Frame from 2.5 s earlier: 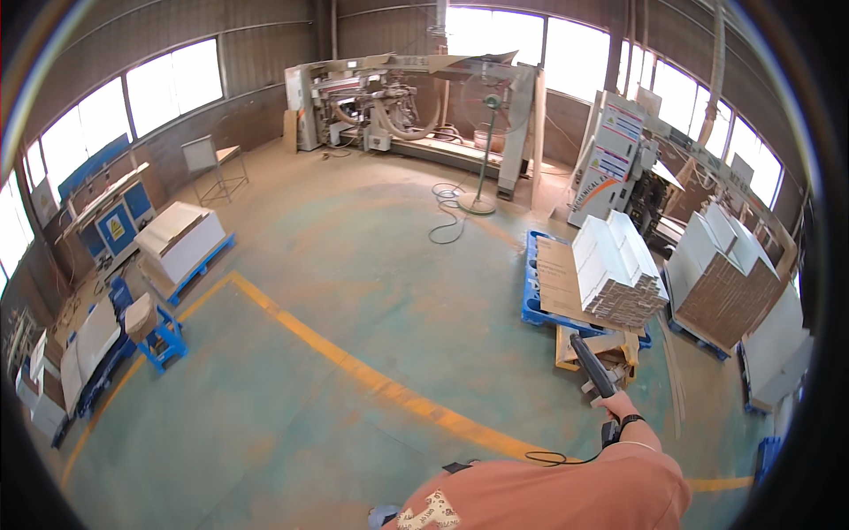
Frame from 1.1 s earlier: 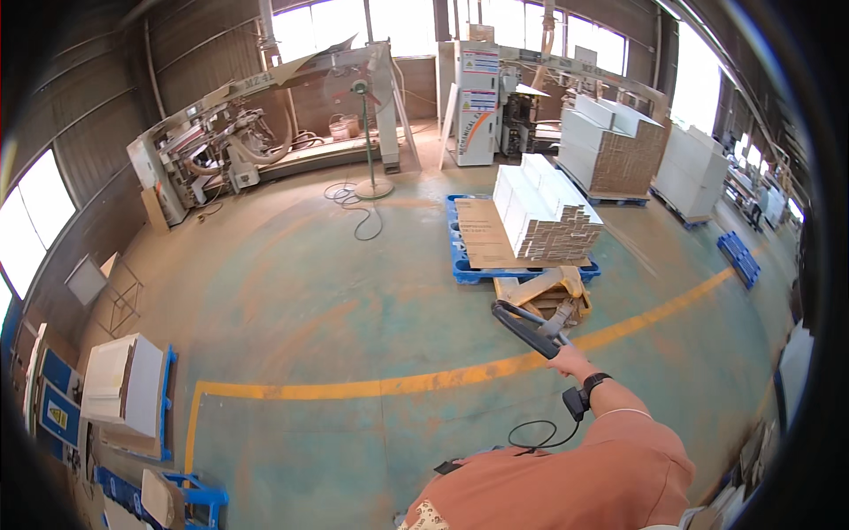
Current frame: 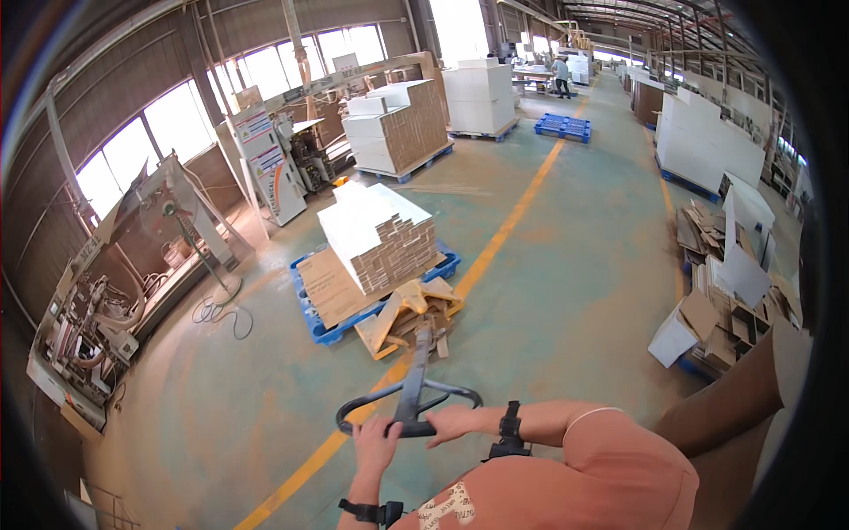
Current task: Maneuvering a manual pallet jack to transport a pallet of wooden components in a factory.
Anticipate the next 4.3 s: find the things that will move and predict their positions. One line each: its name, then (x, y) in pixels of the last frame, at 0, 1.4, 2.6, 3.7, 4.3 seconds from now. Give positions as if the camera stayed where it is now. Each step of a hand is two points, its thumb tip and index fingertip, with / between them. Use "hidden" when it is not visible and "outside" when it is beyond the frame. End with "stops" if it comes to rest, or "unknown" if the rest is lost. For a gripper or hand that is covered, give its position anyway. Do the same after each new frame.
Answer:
yellow manual pallet jack: (418, 329) (461, 246) (497, 235) (498, 215) (492, 191)
blue pallet stacked with white wooden boards: (371, 254) (427, 185) (459, 174) (446, 167) (436, 155)
left hand: (400, 428)/(390, 422) (313, 278)/(308, 293) (536, 272)/(539, 293) (547, 223)/(554, 240) (542, 194)/(551, 208)
right hand: (428, 447)/(434, 425) (480, 285)/(458, 271) (550, 253)/(537, 252) (541, 216)/(533, 218) (533, 189)/(526, 191)

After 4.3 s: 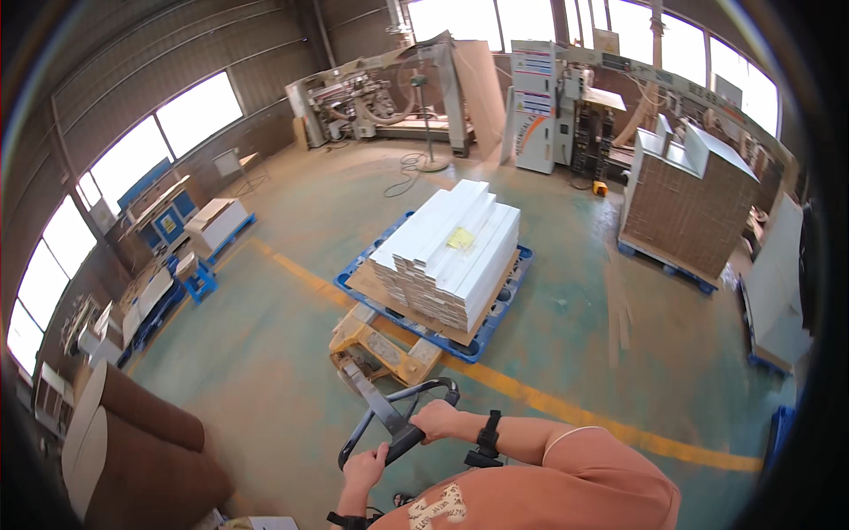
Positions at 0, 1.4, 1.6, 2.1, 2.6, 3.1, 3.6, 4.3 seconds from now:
yellow manual pallet jack: (366, 360) (405, 401) (417, 408) (453, 420) (418, 413) (381, 382) (376, 358) (400, 343)
blue pallet stacked with white wooden boards: (442, 262) (456, 276) (456, 271) (467, 272) (407, 267) (372, 242) (360, 234) (391, 225)
left hand: (384, 446)/(380, 462) (445, 508)/(428, 518) (466, 513)/(448, 523) (479, 507)/(458, 474) (434, 350)/(413, 332) (398, 314)/(395, 290) (448, 255)/(439, 244) (492, 261)/(478, 255)
right hand: (428, 442)/(426, 430) (498, 499)/(500, 474) (522, 497)/(519, 473) (550, 415)/(547, 389) (517, 249)/(515, 234) (553, 309)/(560, 289) (491, 398)/(516, 383) (500, 423)/(515, 412)

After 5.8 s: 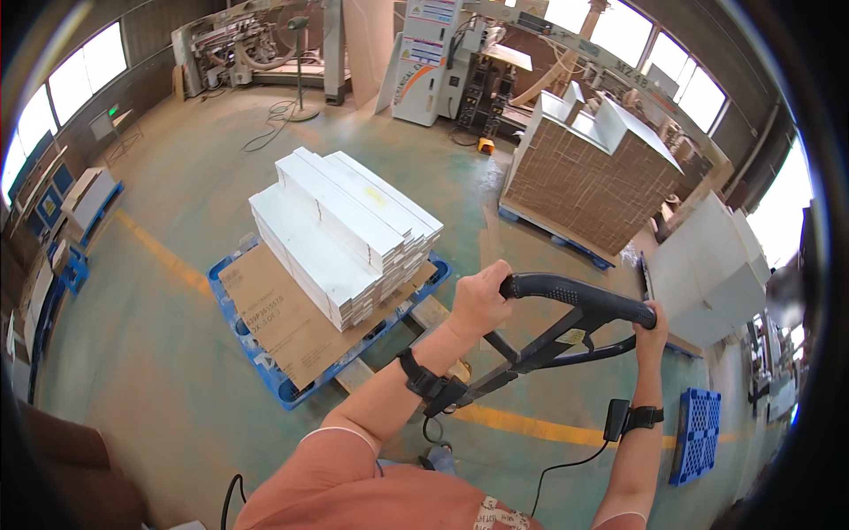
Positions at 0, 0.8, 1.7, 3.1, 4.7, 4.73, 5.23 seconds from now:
yellow manual pallet jack: (478, 382) (517, 299) (478, 218) (336, 173) (161, 216) (159, 215) (136, 205)
blue pallet stacked with white wooden boards: (334, 254) (409, 222) (405, 162) (280, 127) (172, 151) (170, 151) (146, 146)
left hand: (512, 287)/(505, 278) (483, 245)/(478, 237) (412, 203)/(410, 201) (285, 193)/(285, 196) (91, 258)/(90, 260) (89, 254)/(89, 257) (93, 211)/(90, 214)
right hand: (636, 321)/(643, 308) (571, 208)/(574, 198) (479, 149)/(480, 141) (288, 127)/(289, 120) (138, 183)/(137, 173) (137, 182)/(136, 172) (132, 161)/(135, 155)

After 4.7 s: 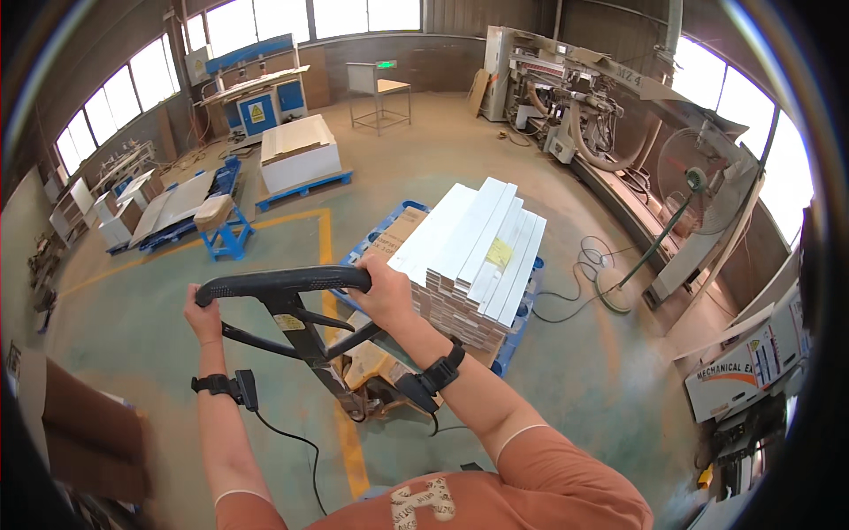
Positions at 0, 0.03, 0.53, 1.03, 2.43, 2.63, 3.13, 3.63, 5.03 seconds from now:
yellow manual pallet jack: (352, 378) (349, 370) (337, 283) (339, 219) (377, 142) (382, 134) (388, 119) (397, 110) (382, 126)
blue pallet stacked with white wooden boards: (458, 272) (455, 267) (422, 197) (427, 164) (441, 121) (446, 119) (436, 110) (440, 105) (432, 119)
left hand: (207, 295)/(203, 299) (211, 285)/(206, 290) (274, 207)/(265, 208) (291, 157)/(285, 159) (357, 106)/(351, 106) (358, 101)/(354, 102) (376, 85)/(374, 85) (384, 84)/(383, 84) (336, 150)/(334, 144)
right hand: (349, 288)/(359, 270) (349, 280)/(360, 261) (384, 193)/(395, 187) (371, 163)/(380, 157) (417, 106)/(421, 102) (414, 102)/(419, 98) (426, 89)/(429, 85) (423, 89)/(427, 86) (385, 148)/(387, 144)

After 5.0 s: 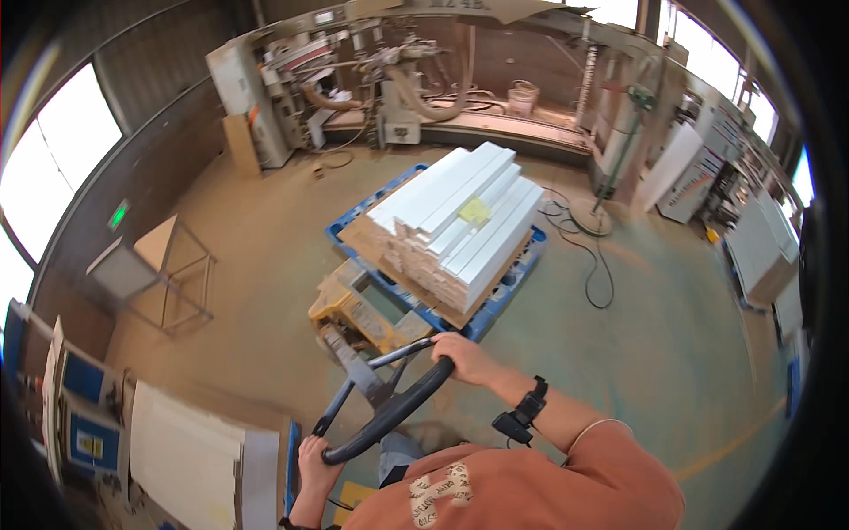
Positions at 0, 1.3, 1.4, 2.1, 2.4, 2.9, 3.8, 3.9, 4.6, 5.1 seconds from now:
yellow manual pallet jack: (348, 334) (330, 417) (327, 425) (374, 465) (372, 483) (341, 498) (391, 513) (388, 510) (313, 511) (295, 507)
blue pallet stacked with white wooden boards: (444, 236) (429, 249) stops
left hand: (344, 456)/(328, 456) (363, 513)/(348, 505) outside/(362, 512) outside outside outside outside outside outside outside
right hand: (440, 367)/(440, 359) (424, 456)/(440, 441) (421, 461)/(434, 444) (427, 521)/(426, 490) (421, 516)/(440, 505) outside outside outside outside outside

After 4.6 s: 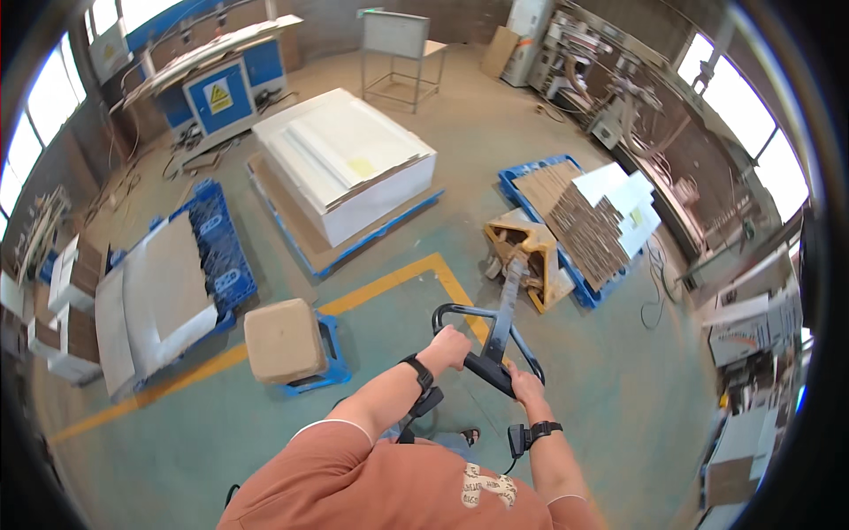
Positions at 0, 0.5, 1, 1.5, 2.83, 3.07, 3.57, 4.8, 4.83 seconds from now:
yellow manual pallet jack: (517, 265) (510, 249) (518, 254) (506, 255) (539, 427) (516, 444) (521, 465) outside outside
left hand: (456, 367)/(456, 356) (416, 362)/(418, 353) (411, 359)/(416, 348) (380, 325)/(390, 313) (349, 484)/(364, 445) (317, 522)/(324, 488) outside/(356, 526) outside outside
right hand: (510, 364)/(513, 382) (474, 365)/(476, 386) (468, 359)/(470, 379) (435, 336)/(435, 359) (411, 470)/(428, 473) (394, 499)/(412, 506) (403, 527)/(425, 525) outside outside

